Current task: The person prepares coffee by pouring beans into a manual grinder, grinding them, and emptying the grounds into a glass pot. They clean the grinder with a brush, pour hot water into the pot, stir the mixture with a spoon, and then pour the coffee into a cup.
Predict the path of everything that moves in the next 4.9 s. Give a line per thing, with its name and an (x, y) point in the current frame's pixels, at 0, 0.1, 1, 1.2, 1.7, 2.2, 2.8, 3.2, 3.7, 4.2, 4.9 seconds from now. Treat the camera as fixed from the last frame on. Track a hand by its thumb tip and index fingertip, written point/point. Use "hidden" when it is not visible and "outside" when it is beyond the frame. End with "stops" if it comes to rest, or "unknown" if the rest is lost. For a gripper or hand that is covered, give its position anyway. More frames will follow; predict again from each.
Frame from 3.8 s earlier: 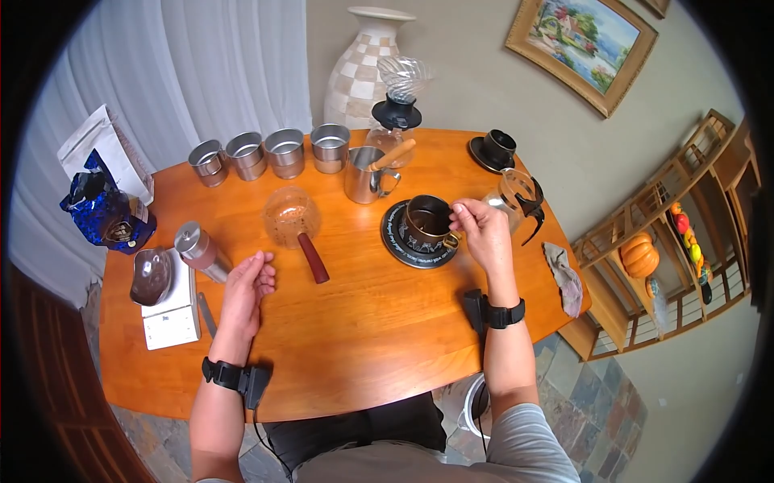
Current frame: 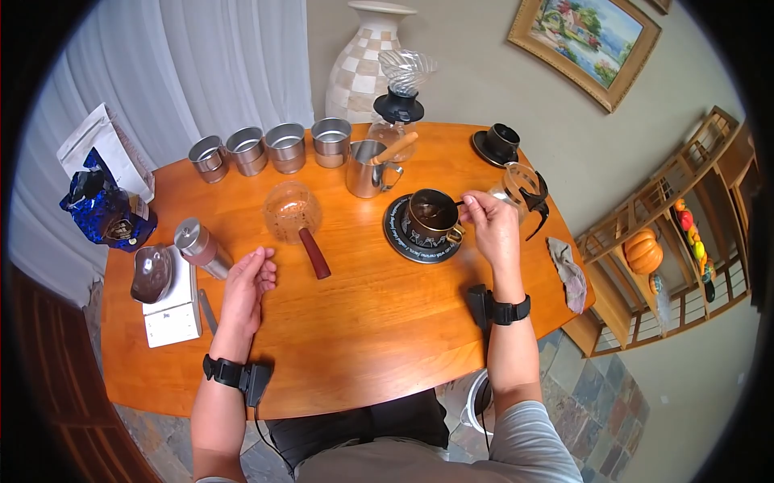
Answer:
right hand: (468, 197)/(464, 200) (472, 197)/(470, 199) (469, 196)/(464, 198) (474, 195)/(470, 197) (470, 195)/(465, 199) (454, 203)/(449, 202) (466, 201)/(468, 201) (453, 207)/(451, 207) (465, 199)/(464, 201) stops

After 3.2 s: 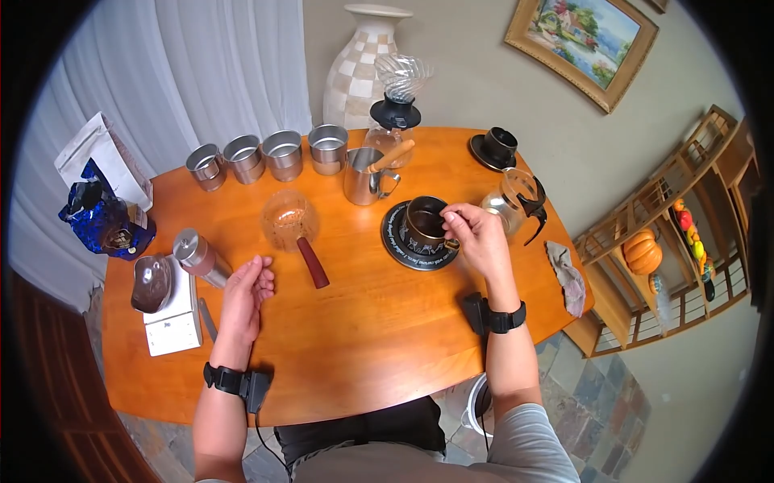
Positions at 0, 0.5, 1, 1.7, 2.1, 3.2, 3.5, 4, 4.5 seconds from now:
right hand: (450, 215)/(448, 215) (462, 207)/(461, 209) stops

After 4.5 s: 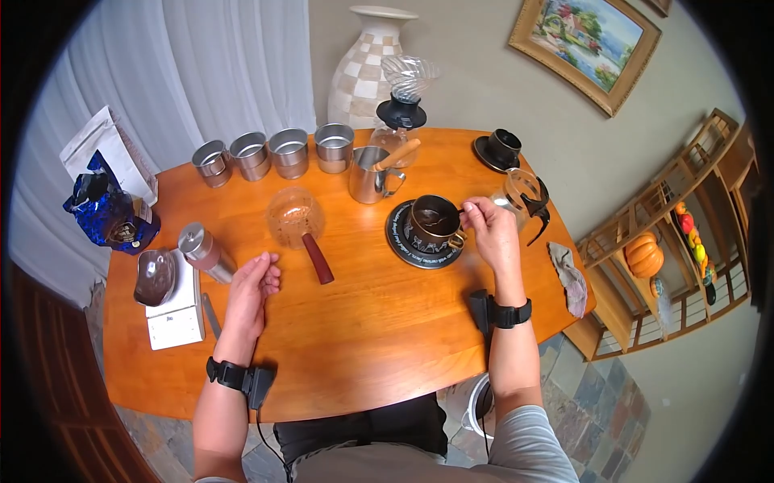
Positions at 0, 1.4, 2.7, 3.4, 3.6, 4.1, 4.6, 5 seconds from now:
left hand: (263, 252)/(278, 259) (259, 258)/(270, 254) (221, 276)/(235, 287) (263, 257)/(266, 274) stops

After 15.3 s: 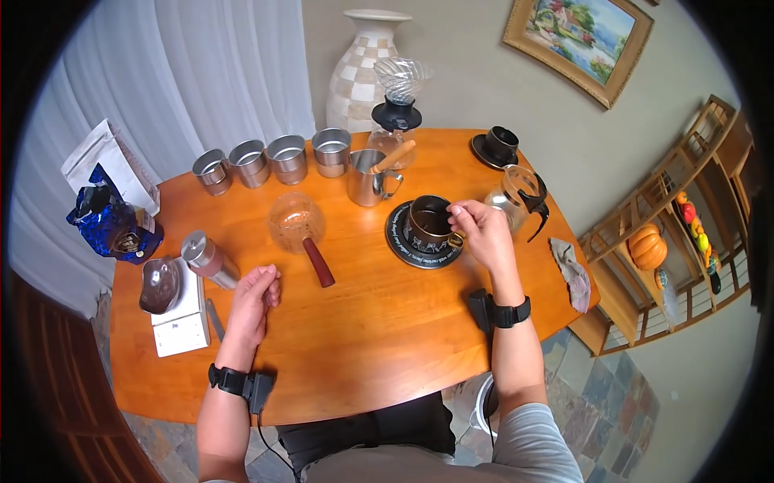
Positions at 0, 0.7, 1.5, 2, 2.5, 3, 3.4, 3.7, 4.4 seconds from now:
right hand: (456, 207)/(454, 211) (464, 203)/(462, 207) (465, 203)/(463, 208) (467, 201)/(466, 206) (462, 206)/(455, 209) (470, 202)/(469, 206) (457, 213)/(454, 211) stops

